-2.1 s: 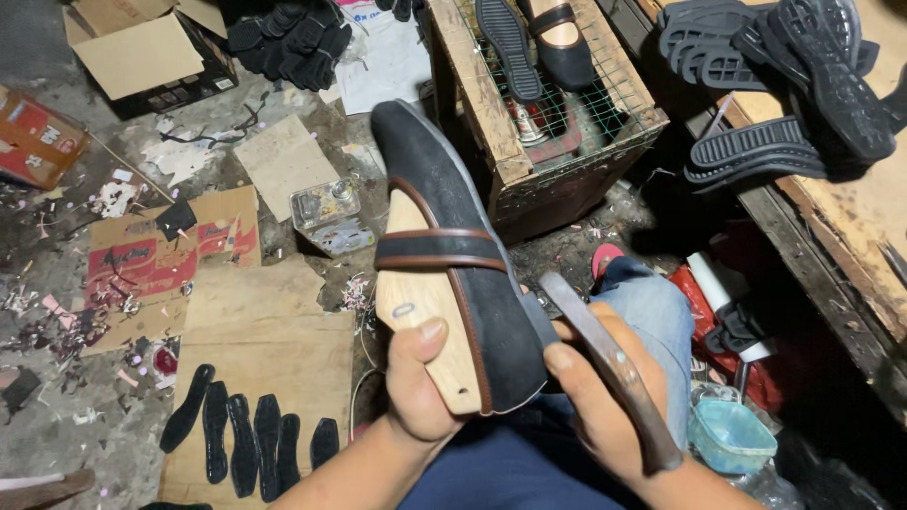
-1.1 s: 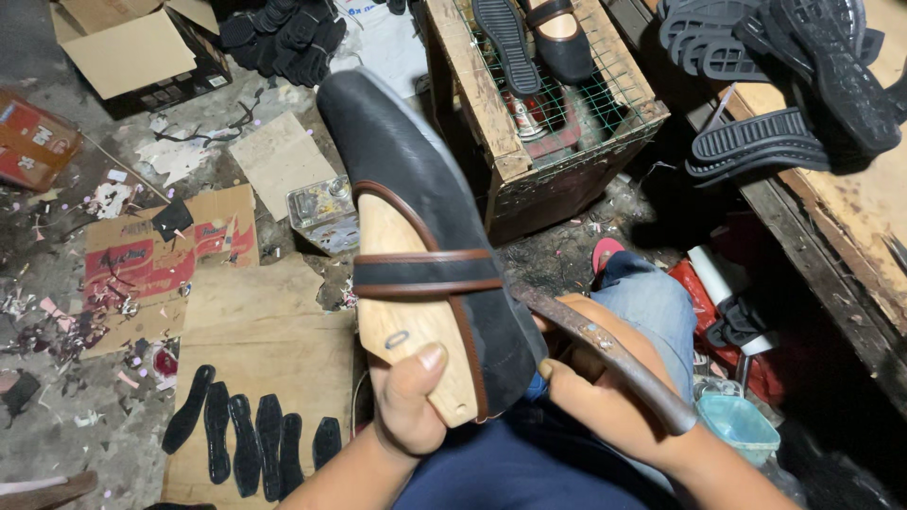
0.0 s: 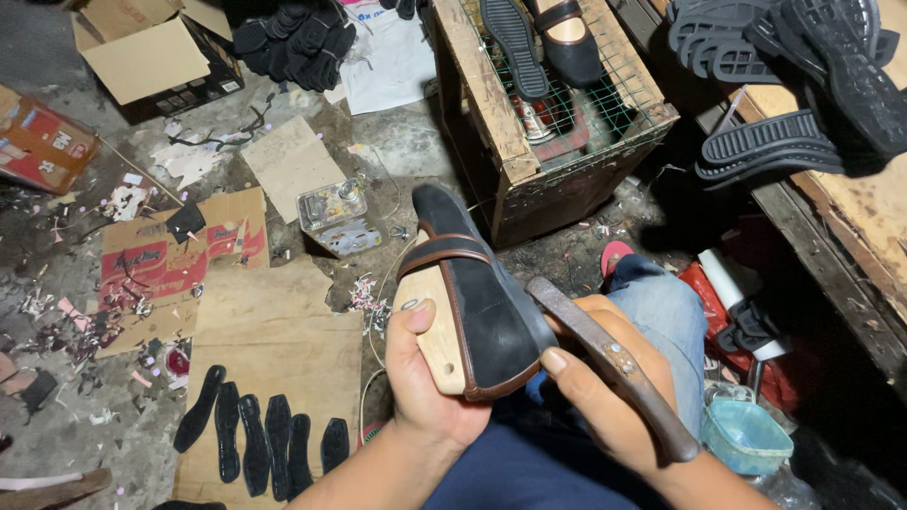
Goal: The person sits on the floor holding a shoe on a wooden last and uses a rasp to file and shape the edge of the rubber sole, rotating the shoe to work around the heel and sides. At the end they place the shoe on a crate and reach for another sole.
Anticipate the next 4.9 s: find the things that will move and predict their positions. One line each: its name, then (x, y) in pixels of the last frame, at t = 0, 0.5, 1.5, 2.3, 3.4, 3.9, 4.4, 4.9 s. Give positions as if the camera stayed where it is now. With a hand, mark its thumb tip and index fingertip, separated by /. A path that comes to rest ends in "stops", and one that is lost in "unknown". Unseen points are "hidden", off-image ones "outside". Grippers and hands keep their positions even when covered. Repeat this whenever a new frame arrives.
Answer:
black strap shoe on wooden last: (471, 300) (477, 312) (483, 312) (489, 321) (484, 310) (496, 322) (494, 279) (507, 251)
cobbler's hammer with wooden handle: (618, 363) (613, 346) (650, 421) (651, 386) (615, 422) (597, 359) (598, 281) (634, 290)
left hand: (427, 306)/(464, 267) (433, 306)/(466, 277) (433, 296)/(476, 278) (443, 305)/(485, 287) (439, 291)/(481, 278) (431, 300)/(487, 285) (514, 322)/(494, 225) (524, 291)/(522, 211)
right hand: (556, 360)/(546, 330) (562, 353)/(553, 333) (595, 414)/(591, 400) (579, 391)/(588, 387) (585, 401)/(585, 379) (535, 386)/(545, 303) (542, 295)/(523, 228) (567, 296)/(577, 255)

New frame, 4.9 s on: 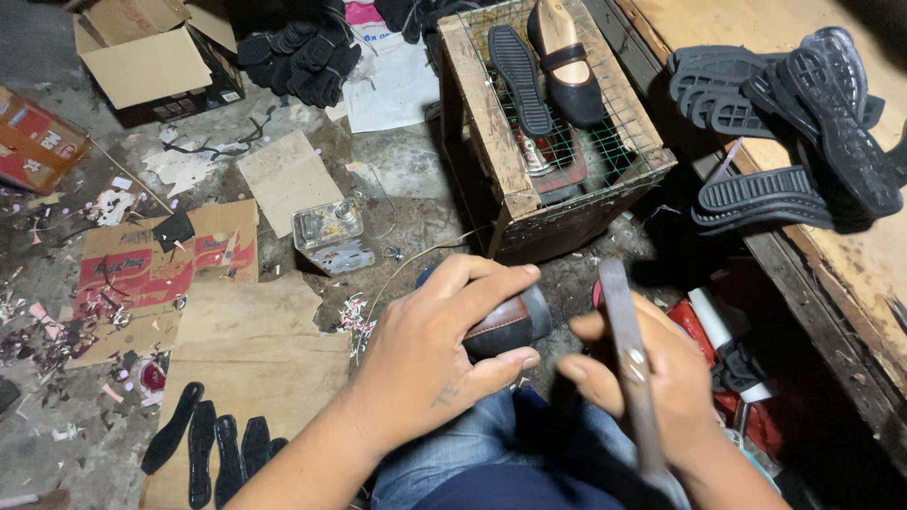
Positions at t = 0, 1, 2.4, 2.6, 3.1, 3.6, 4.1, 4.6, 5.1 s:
black strap shoe on wooden last: (507, 320) (519, 325) (550, 285) (546, 288) (533, 290) (522, 296) (515, 298) (521, 388) (530, 414)
cobbler's hammer with wooden handle: (633, 363) (616, 433) (638, 305) (633, 308) (616, 315) (606, 317) (595, 319) (613, 341) (628, 335)
left hand: (524, 364)/(525, 280) (540, 361)/(552, 283) (540, 281)/(546, 242) (534, 290)/(538, 248) (519, 292)/(525, 249) (504, 290)/(511, 248) (501, 287)/(505, 241) (500, 319)/(506, 248) (545, 401)/(545, 299)
right hand: (565, 364)/(576, 320) (619, 420)/(624, 398) (578, 294)/(570, 263) (567, 303)/(562, 266) (557, 305)/(553, 268) (546, 308)/(539, 263) (535, 306)/(528, 261) (545, 338)/(541, 280) (547, 333)/(568, 325)

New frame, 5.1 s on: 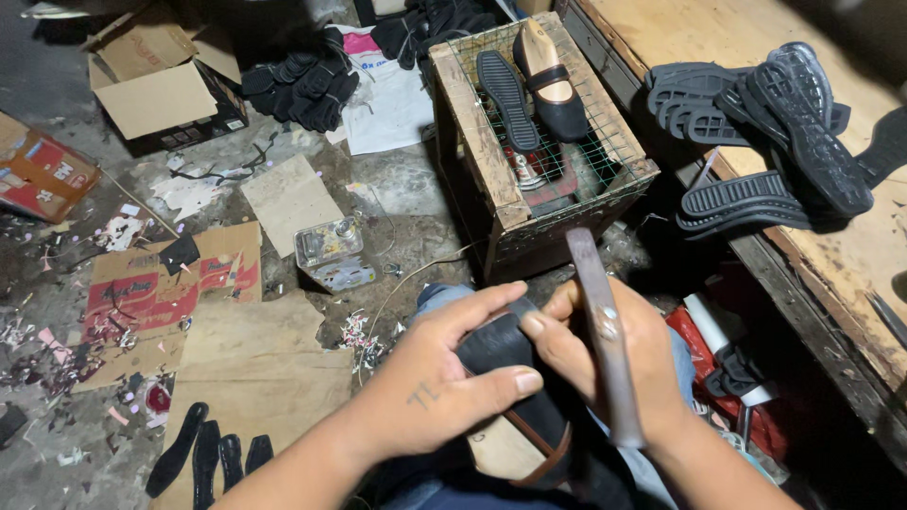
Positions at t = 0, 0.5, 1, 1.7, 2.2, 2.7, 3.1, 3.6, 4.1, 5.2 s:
black strap shoe on wooden last: (517, 404) (515, 416) (484, 388) (481, 441) (485, 437) (479, 418) (485, 431) (467, 396) (468, 396) (459, 365)
cobbler's hammer with wooden handle: (607, 329) (636, 362) (588, 391) (616, 491) (643, 483) (645, 491) (654, 429) (565, 447) (564, 427) (528, 406)
left hand: (527, 387)/(527, 296) (501, 337)/(519, 271) (550, 466)/(536, 371) (449, 320)/(455, 324) (463, 312)/(458, 311) (474, 302)/(458, 285) (497, 341)/(464, 304) (503, 325)/(470, 282) (494, 317)/(469, 293) (484, 301)/(455, 271)
right hand: (532, 329)/(552, 322) (561, 358)/(551, 305) (537, 380)/(522, 383) (562, 507)/(544, 462) (583, 497)/(586, 452) (585, 496)/(582, 474) (594, 449)/(600, 470) (512, 451)/(541, 446) (518, 426)/(538, 430) (502, 400)/(520, 384)

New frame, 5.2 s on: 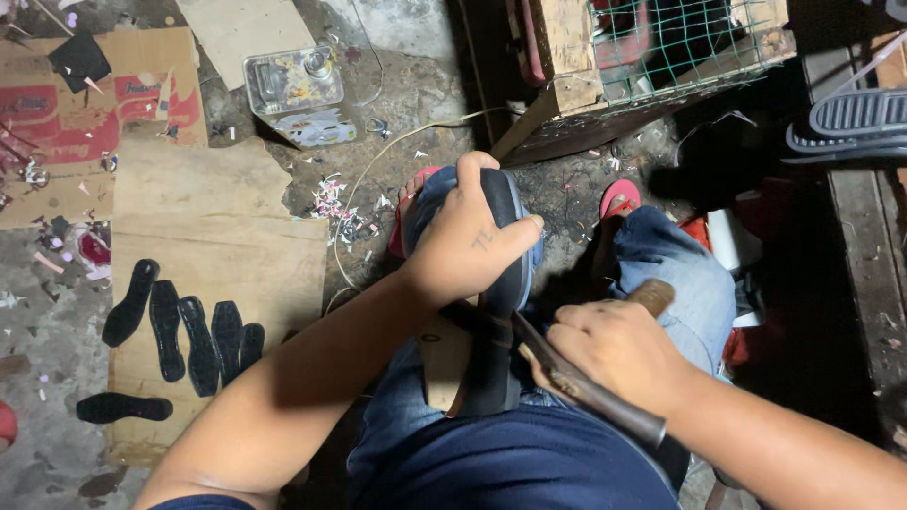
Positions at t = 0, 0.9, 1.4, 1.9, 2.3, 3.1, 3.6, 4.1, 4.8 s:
black strap shoe on wooden last: (482, 305) (493, 319) (488, 319) (491, 314) (495, 313) (503, 321) (502, 318) (496, 316) (493, 328)
cobbler's hammer with wooden handle: (574, 380) (591, 392) (590, 396) (577, 398) (575, 401) (602, 354) (588, 328) (629, 350) (652, 399)
left hand: (530, 225)/(490, 169) (544, 234)/(502, 184) (532, 233)/(494, 184) (536, 227)/(496, 181) (533, 226)/(491, 181) (536, 231)/(494, 184) (545, 231)/(496, 183) (523, 227)/(480, 178) (513, 216)/(490, 184)
right hand: (539, 363)/(566, 350) (548, 361)/(564, 357) (540, 373)/(566, 383) (536, 366)/(571, 381) (538, 366)/(573, 385) (556, 323)/(577, 328) (543, 323)/(547, 309) (579, 354)/(582, 354) (605, 400)/(605, 393)

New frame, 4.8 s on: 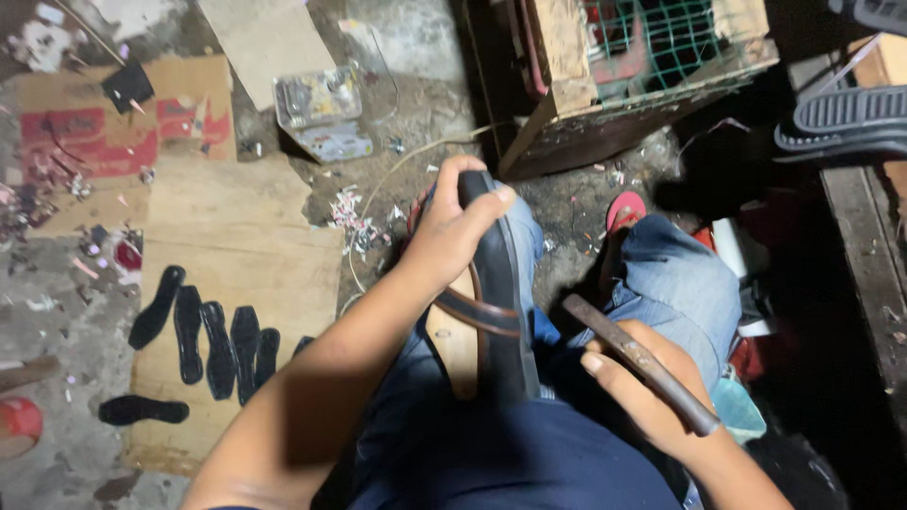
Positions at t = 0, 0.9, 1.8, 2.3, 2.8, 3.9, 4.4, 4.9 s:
black strap shoe on wooden last: (489, 297) (510, 332) (510, 311) (508, 307) (510, 304) (508, 304) (498, 300) (541, 357)
cobbler's hammer with wooden handle: (638, 360) (614, 389) (608, 339) (597, 322) (607, 327) (620, 319) (640, 303) (658, 418)
left hand: (506, 191)/(486, 166) (543, 216)/(528, 212) (538, 192)/(529, 193) (538, 188)/(524, 190) (540, 185)/(524, 187) (525, 183)/(516, 186) (482, 165)/(502, 187) (545, 234)/(565, 261)
right hand: (593, 361)/(595, 358) (564, 356)/(585, 365) (557, 316)/(576, 328) (554, 300)/(575, 319) (560, 301)/(588, 319) (570, 304)/(574, 319) (586, 285)/(596, 307) (598, 376)/(623, 389)

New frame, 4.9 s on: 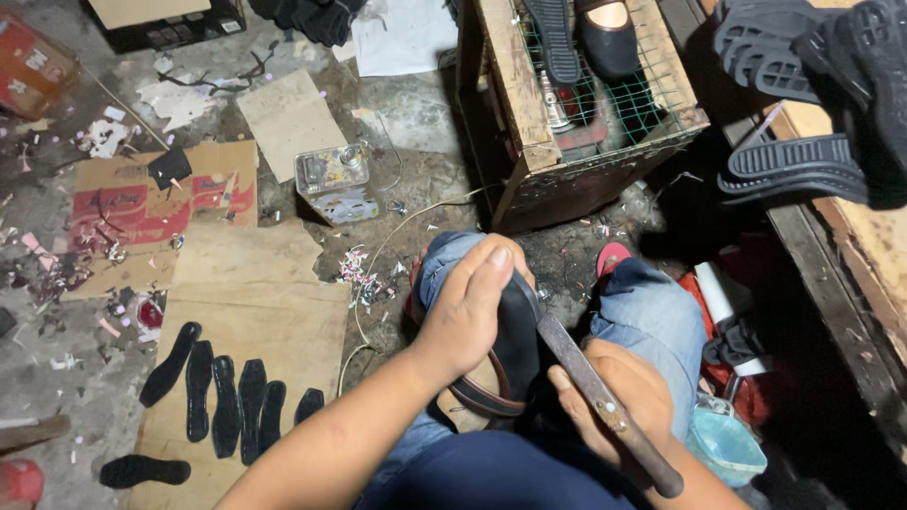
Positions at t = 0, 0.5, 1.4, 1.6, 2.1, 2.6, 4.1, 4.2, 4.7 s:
black strap shoe on wooden last: (503, 354) (548, 387) (540, 350) (537, 346) (544, 354) (514, 362) (491, 343) (495, 345) (502, 368)
cobbler's hammer with wooden handle: (607, 405) (717, 485) (685, 402) (669, 388) (663, 397) (705, 442) (671, 496) outside (722, 457)
left hand: (499, 251)/(520, 276) (578, 460)/(549, 348) (565, 395)/(553, 322) (563, 390)/(547, 317) (583, 409)/(568, 324) (584, 416)/(566, 341) (559, 427)/(580, 382) (569, 434)/(592, 385) (572, 456)/(590, 409)
right hand: (555, 373)/(576, 383) (632, 448)/(648, 448) (616, 374)/(616, 351) (605, 366)/(597, 339) (601, 390)/(591, 363) (627, 438)/(633, 393) (596, 451)/(599, 401) (603, 456)/(603, 403) (644, 466)/(630, 416)

